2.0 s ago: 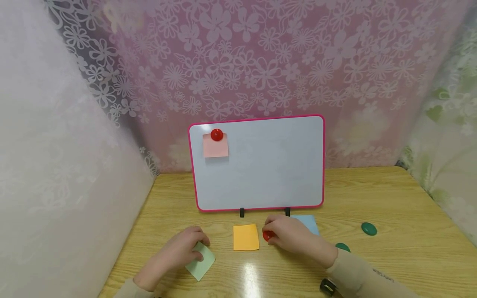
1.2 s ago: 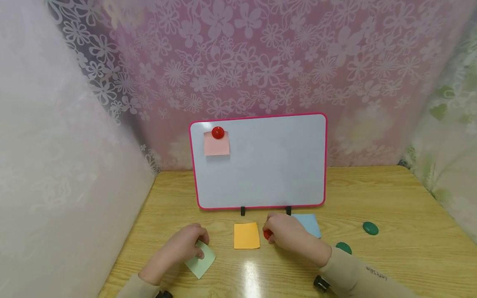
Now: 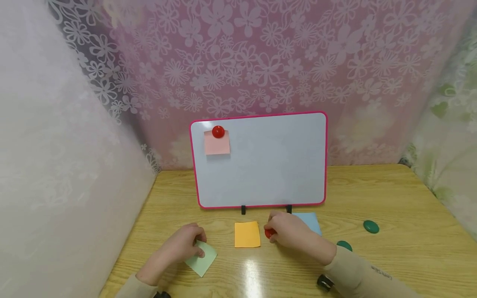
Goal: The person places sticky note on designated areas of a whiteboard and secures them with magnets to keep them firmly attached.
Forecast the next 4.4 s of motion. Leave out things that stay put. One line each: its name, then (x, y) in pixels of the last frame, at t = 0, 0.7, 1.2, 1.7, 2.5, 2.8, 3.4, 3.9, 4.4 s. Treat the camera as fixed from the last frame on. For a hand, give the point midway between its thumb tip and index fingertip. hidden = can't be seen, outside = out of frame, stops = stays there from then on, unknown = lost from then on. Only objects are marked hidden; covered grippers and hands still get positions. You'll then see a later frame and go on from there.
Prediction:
light green sticky note: (201, 258) (201, 258) (201, 257) (201, 257) (205, 255) (207, 253) (211, 249) (217, 245) (215, 241)
round red magnet: (269, 233) (270, 233) (271, 233) (271, 233) (272, 232) (273, 232) (278, 229) (280, 224) (284, 225)
left hand: (209, 249) (208, 245) (205, 242) (205, 242) (206, 239) (207, 238) (210, 235) (213, 233) (212, 228)
right hand: (275, 238) (275, 237) (275, 236) (274, 235) (275, 235) (276, 234) (279, 230) (282, 224) (286, 226)

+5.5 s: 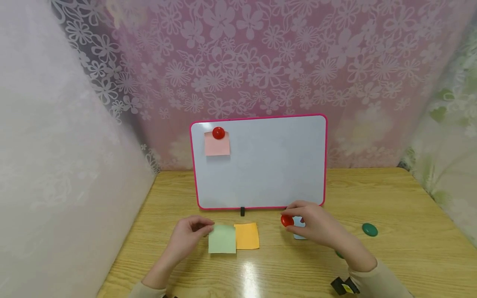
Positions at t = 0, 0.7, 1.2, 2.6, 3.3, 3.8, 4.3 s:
light green sticky note: (222, 239) (230, 233) (236, 229) (244, 214) (249, 206) (252, 203) (256, 197)
round red magnet: (287, 220) (287, 218) (285, 215) (285, 206) (281, 196) stops
left hand: (219, 226) (225, 221) (231, 217) (239, 202) (244, 195) (248, 192) (252, 188)
right hand: (288, 223) (288, 221) (287, 219) (286, 208) (282, 199) (283, 197) (284, 196)

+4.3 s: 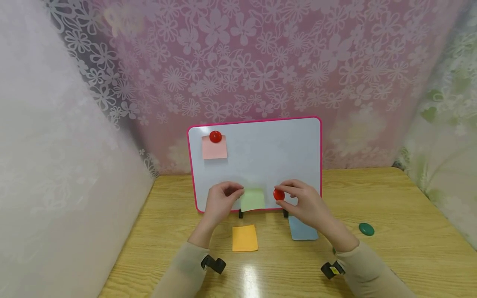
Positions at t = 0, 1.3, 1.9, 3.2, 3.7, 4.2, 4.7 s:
light green sticky note: (253, 199) (254, 163) (252, 160) stops
round red magnet: (279, 195) (266, 164) (261, 158) (258, 151) (255, 151) stops
left hand: (249, 189) (252, 153) (250, 149) stops
right hand: (281, 196) (269, 167) (263, 160) (261, 152) (258, 151) stops

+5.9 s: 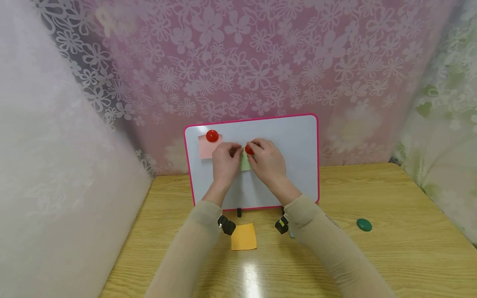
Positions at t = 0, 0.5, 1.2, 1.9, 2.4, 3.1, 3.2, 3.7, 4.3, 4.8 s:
left hand: (247, 148) (246, 147) (246, 152) (247, 169) (248, 183) (251, 206) (251, 208) (251, 210) (250, 216) (255, 223)
right hand: (253, 149) (257, 149) (261, 151) (266, 161) (266, 173) (265, 197) (266, 200) (270, 207) (286, 207) (307, 209)

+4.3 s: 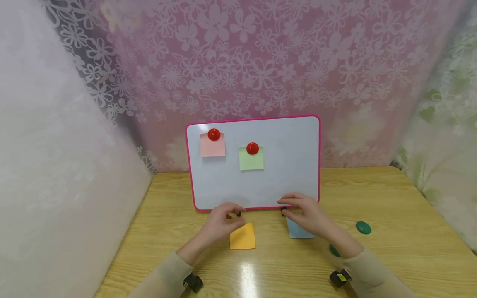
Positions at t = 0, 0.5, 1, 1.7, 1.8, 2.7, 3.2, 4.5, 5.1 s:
left hand: (250, 216) (254, 222) (263, 225) (258, 226) stops
right hand: (286, 208) (308, 211) (326, 219) (333, 245) (334, 246) (335, 250) stops

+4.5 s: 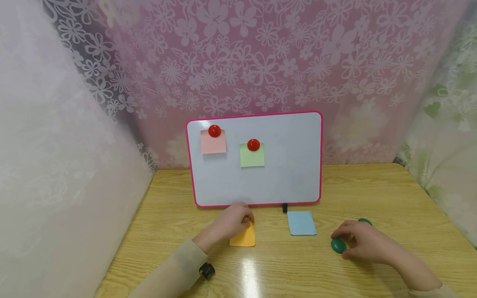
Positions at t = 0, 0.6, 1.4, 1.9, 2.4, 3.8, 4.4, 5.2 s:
orange sticky note: (244, 235) (245, 236) (247, 237) (249, 237) (250, 237) (253, 227) (265, 220) (275, 214)
round green magnet: (338, 245) (338, 245) (338, 246) (339, 247) (338, 246) (327, 233) (323, 224) (317, 213)
left hand: (256, 223) (256, 224) (255, 223) (255, 222) (255, 223) (253, 213) (263, 207) (272, 203)
right hand: (340, 247) (340, 247) (339, 248) (341, 248) (340, 247) (329, 235) (327, 226) (319, 217)

